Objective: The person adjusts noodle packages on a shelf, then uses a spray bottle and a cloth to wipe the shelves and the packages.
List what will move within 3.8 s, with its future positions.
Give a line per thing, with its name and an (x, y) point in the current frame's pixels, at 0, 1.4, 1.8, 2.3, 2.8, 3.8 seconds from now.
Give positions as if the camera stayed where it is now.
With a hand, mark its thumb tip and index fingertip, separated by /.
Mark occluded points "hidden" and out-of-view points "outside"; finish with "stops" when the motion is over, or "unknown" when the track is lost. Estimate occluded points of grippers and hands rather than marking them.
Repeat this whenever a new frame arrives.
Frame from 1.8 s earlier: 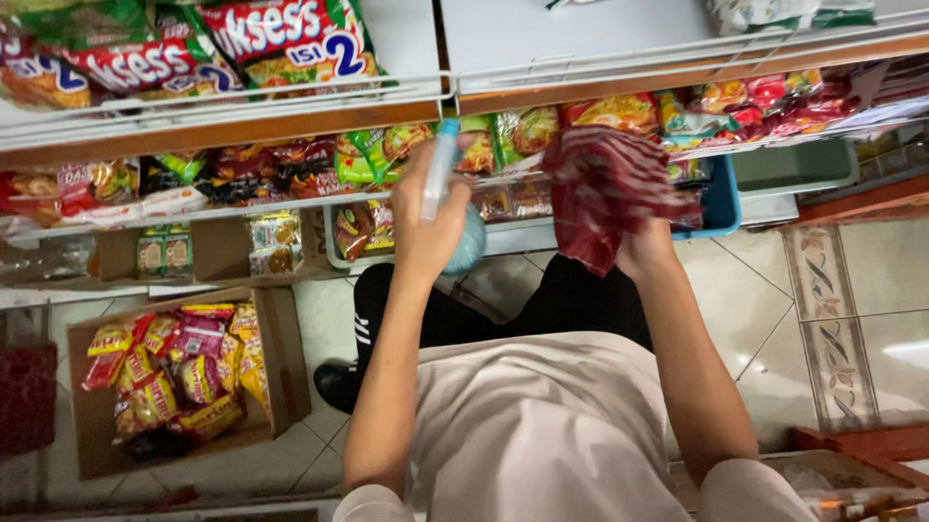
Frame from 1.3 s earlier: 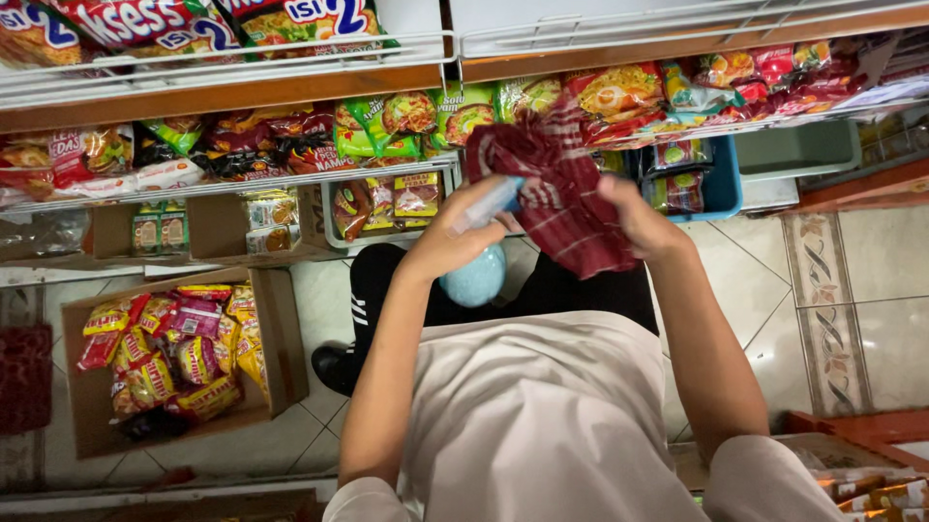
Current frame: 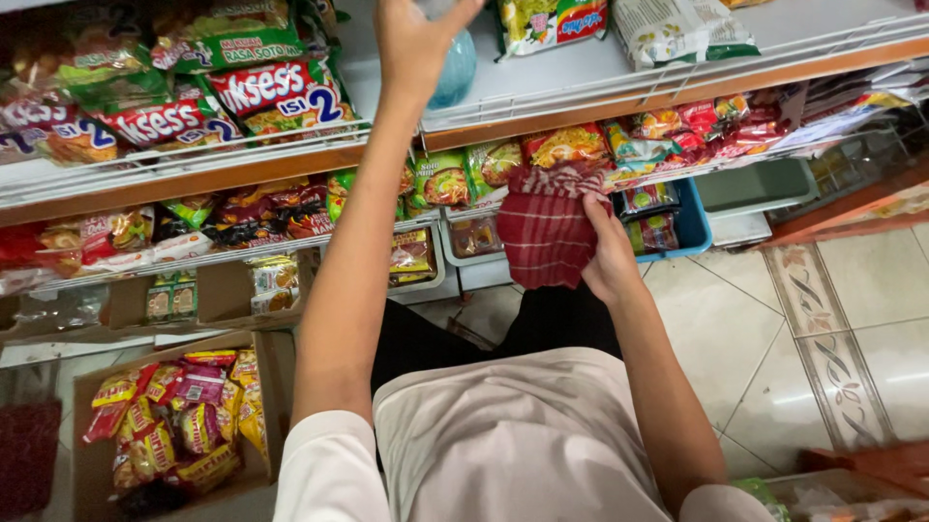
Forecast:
red checkered cloth: (549, 228) (524, 213) (512, 241) (521, 220) (511, 228) (594, 198)
left hand: (478, 10)/outside (513, 248)/(499, 196) (502, 254)/(494, 218) (494, 237)/(457, 170) (454, 246)/(453, 213) (580, 206)/(577, 155)
right hand: (592, 197)/(572, 188) (539, 244)/(542, 206) (542, 223)/(545, 205) (545, 198)/(548, 183) (592, 173)/(602, 169) (636, 105)/(618, 129)

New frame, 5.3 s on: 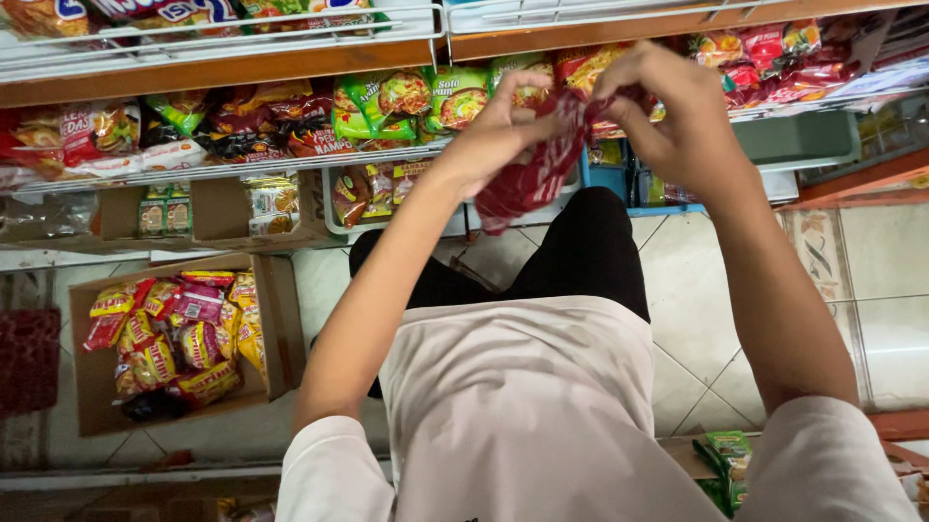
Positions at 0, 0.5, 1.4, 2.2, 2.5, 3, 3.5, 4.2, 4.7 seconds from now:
red checkered cloth: (540, 162) (548, 187) (604, 167) (499, 144) (454, 116) (519, 112) (560, 211) (489, 200) (496, 199)
left hand: (563, 111)/(555, 90) (478, 146)/(493, 145) (556, 183)/(558, 149) (389, 130)/(402, 119) (299, 105)/(309, 84) (313, 75)/(316, 66) (384, 209)/(400, 209) (501, 143)/(501, 120) (501, 133)/(504, 94)
right hand: (605, 98)/(609, 90) (655, 179)/(657, 166) (761, 93)/(772, 80) (686, 70)/(681, 59) (718, 37)/(709, 29) (732, 42)/(734, 35) (721, 140)/(719, 131) (528, 140)/(532, 117) (522, 142)/(530, 119)

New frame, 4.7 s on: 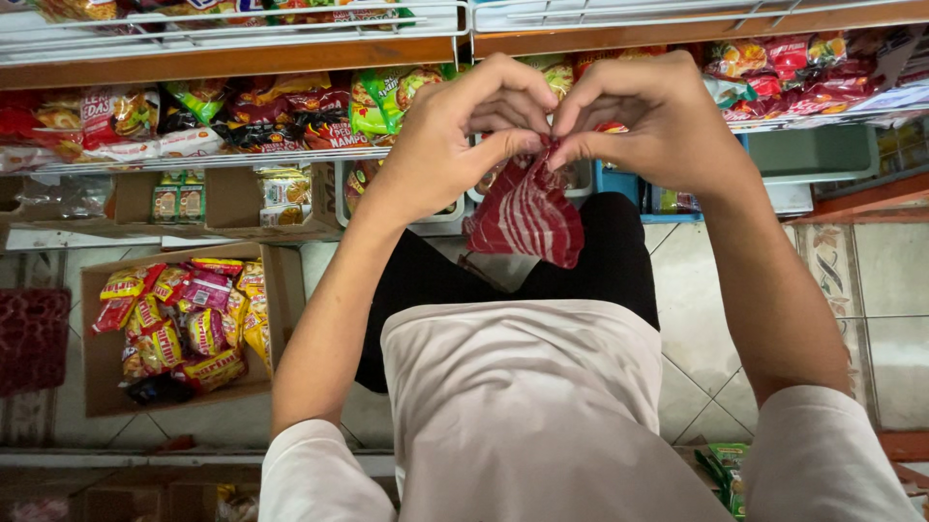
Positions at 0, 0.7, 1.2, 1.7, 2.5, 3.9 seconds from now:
red checkered cloth: (525, 210) (507, 193) (516, 158) (534, 178) (521, 143) (526, 131)
left hand: (536, 141)/(543, 102) (507, 139)/(485, 119) (492, 173)/(486, 154) (527, 192)/(510, 156) (435, 117)/(446, 102) (453, 117)/(447, 88)
right hand: (557, 151)/(567, 129) (536, 103)/(542, 83) (534, 99)/(545, 80) (565, 102)/(579, 83) (633, 99)/(645, 87) (643, 88)/(659, 81)

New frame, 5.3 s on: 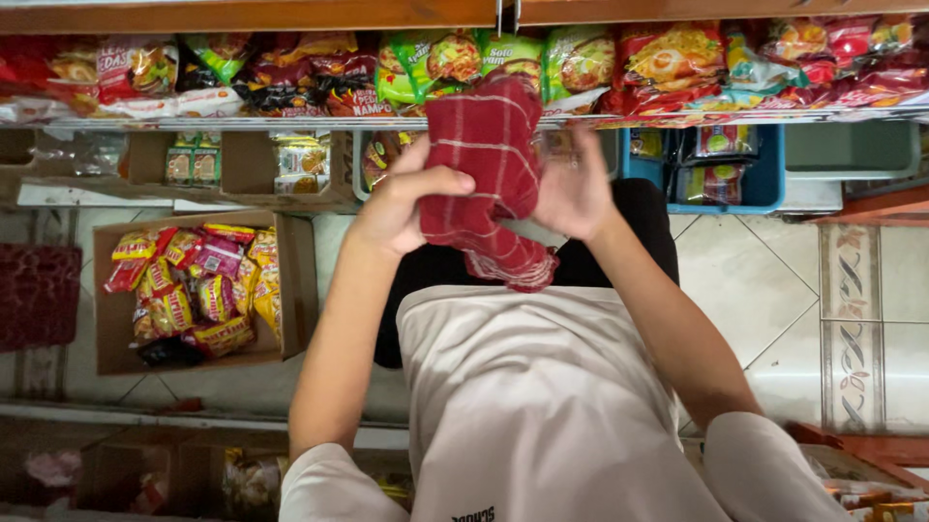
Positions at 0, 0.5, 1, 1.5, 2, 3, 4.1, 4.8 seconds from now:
red checkered cloth: (485, 174) (503, 136) (527, 135) (540, 146) (556, 132) (590, 185) (547, 120) (602, 109)
left hand: (463, 185)/(479, 131) (433, 162)/(437, 108) (453, 139)/(422, 61) (475, 132)/(467, 85) (480, 107)/(475, 86) (529, 182)/(501, 116) (572, 187)/(599, 108) (561, 186)/(524, 129)
right hand: (587, 124)/(498, 140) (585, 150)/(562, 116) (629, 112)/(636, 100) (630, 128)/(632, 119) (642, 132)/(652, 101) (661, 144)/(637, 132) (581, 127)/(580, 109) (625, 103)/(614, 77)

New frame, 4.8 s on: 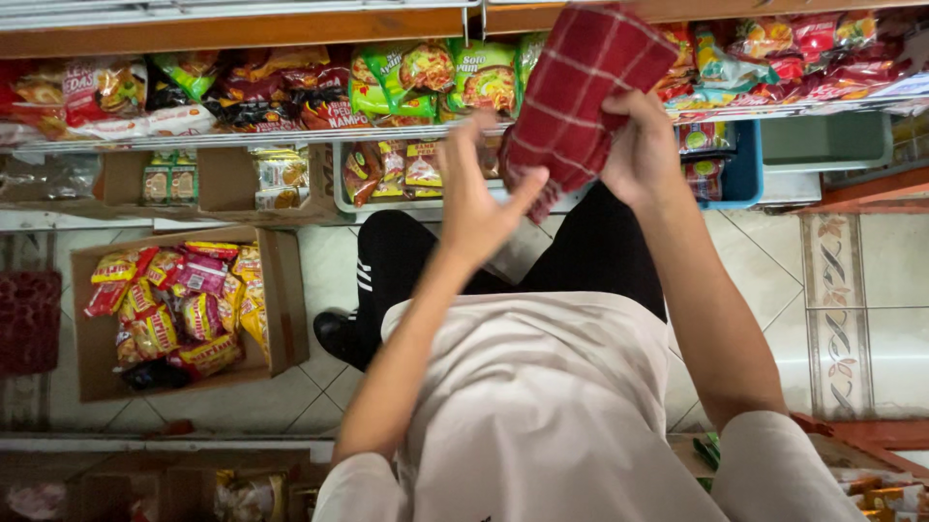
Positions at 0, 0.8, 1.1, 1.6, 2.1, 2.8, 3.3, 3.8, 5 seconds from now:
red checkered cloth: (584, 101) (582, 169) (519, 224) (519, 183) (546, 146) (554, 130) (597, 144) (599, 123) (705, 103)
left hand: (546, 180)/(506, 124) (518, 202)/(523, 155) (499, 194)/(518, 167) (475, 208)/(476, 165) (478, 165)/(471, 122) (530, 144)/(512, 101) (581, 128)/(563, 70) (637, 156)/(593, 65) outside
right hand: (606, 94)/(595, 69) (677, 129)/(610, 103) (573, 196)/(563, 138) (593, 172)/(589, 142) (624, 105)/(621, 83) (581, 119)/(570, 102) (663, 106)/(572, 86) (651, 111)/(593, 84) (776, 120)/(719, 43)

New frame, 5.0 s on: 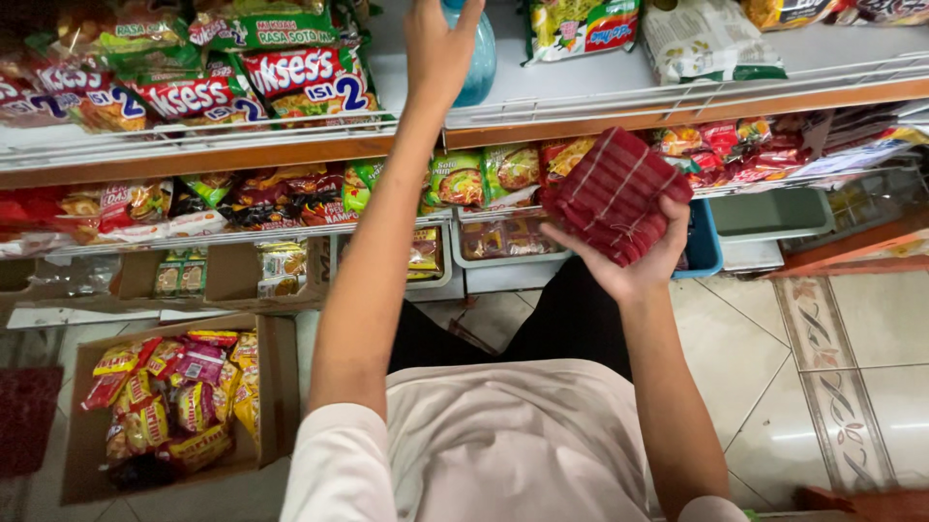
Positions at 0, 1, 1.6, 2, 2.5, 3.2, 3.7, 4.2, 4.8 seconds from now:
blue spray bottle: (473, 58) (467, 199) (420, 197) (406, 220) (408, 223) (411, 229) (413, 232) (414, 226) (436, 227)
red checkered cloth: (617, 196) (570, 250) (535, 79) (461, 78) (476, 79) (450, 91) (465, 78) (483, 91) (479, 100)
left hand: outside (488, 132)/(481, 114) (440, 130)/(430, 89) (414, 154)/(387, 98) (414, 157)/(384, 101) (416, 160)/(388, 108) (414, 163)/(387, 110) (413, 157)/(384, 106) (448, 167)/(430, 109)
right hand: (665, 202)/(619, 156) (604, 238)/(563, 213) (530, 54)/(535, 63) (459, 108)/(441, 73) (493, 87)/(474, 74) (464, 106)/(447, 83) (472, 87)/(454, 61) (510, 104)/(479, 84) (507, 113)/(479, 99)

